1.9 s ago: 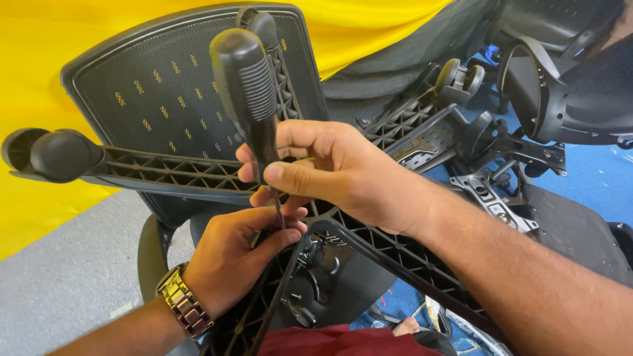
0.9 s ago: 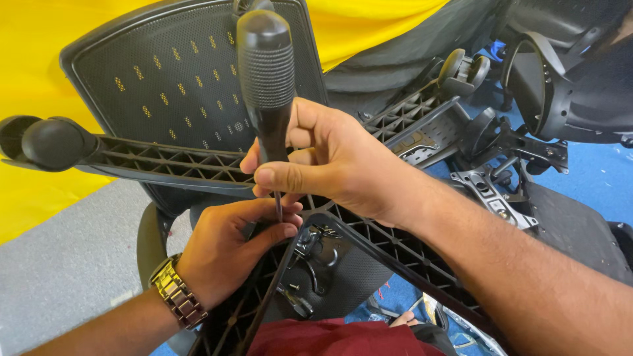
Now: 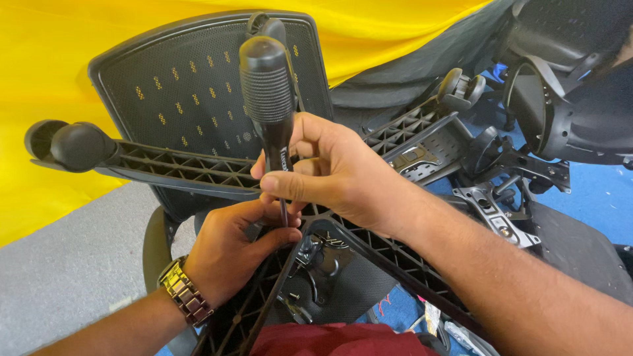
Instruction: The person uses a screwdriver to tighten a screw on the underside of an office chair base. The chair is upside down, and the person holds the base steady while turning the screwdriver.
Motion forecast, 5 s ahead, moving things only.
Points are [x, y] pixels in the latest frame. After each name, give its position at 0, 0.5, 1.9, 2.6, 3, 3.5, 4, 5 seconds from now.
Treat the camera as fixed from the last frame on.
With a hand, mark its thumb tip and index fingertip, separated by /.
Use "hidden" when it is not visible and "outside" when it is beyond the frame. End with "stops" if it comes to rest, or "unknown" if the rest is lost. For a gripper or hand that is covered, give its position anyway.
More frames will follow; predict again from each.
black-handled screwdriver: [274, 127] [285, 125] [299, 116] [300, 118] [310, 115] [307, 110] [295, 109] [297, 114]
left hand: [294, 233]/[296, 221] [291, 232]/[295, 218] [296, 225]/[299, 215] [311, 219]/[291, 215] [306, 213]/[316, 203] [300, 212]/[296, 209] [298, 213]/[281, 203] [295, 222]/[280, 213]
right hand: [265, 181]/[259, 162] [268, 178]/[263, 152] [281, 166]/[270, 150] [286, 164]/[275, 151] [294, 153]/[280, 140] [287, 157]/[280, 136] [284, 154]/[276, 136] [273, 161]/[269, 136]

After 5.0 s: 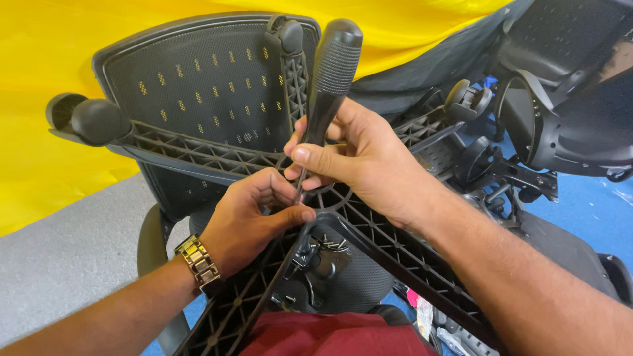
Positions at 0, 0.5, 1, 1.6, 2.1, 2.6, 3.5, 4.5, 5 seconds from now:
black-handled screwdriver: [322, 109] [315, 108] [316, 107] [316, 104] [320, 105] [323, 109] [314, 106] [308, 106] [314, 108]
right hand: [299, 151]/[294, 129] [299, 145]/[288, 129] [303, 142]/[290, 127] [314, 134]/[287, 122] [309, 143]/[288, 125] [306, 147]/[296, 130] [306, 143]/[284, 127] [303, 152]/[281, 132] [307, 152]/[281, 138]

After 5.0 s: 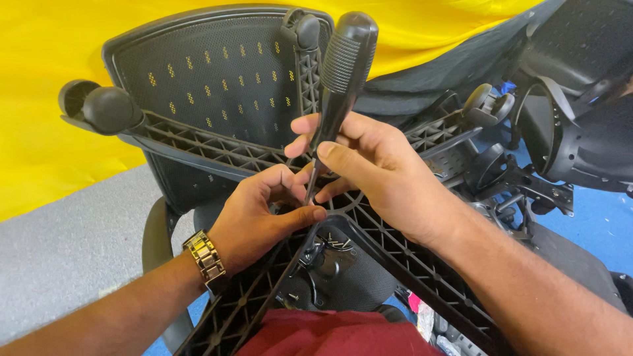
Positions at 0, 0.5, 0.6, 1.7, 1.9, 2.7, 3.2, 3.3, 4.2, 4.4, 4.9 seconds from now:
black-handled screwdriver: [335, 104] [342, 106] [342, 105] [318, 105] [310, 100] [321, 100] [317, 101] [323, 103] [320, 103] stops
right hand: [327, 148]/[299, 133] [330, 146]/[302, 128] [319, 151]/[305, 136] [305, 160]/[307, 140] [324, 154]/[302, 133] [322, 149]/[297, 123] [319, 152]/[301, 130] [305, 151]/[298, 129] [307, 150]/[300, 132] [316, 150]/[293, 130] [307, 149]/[298, 136]

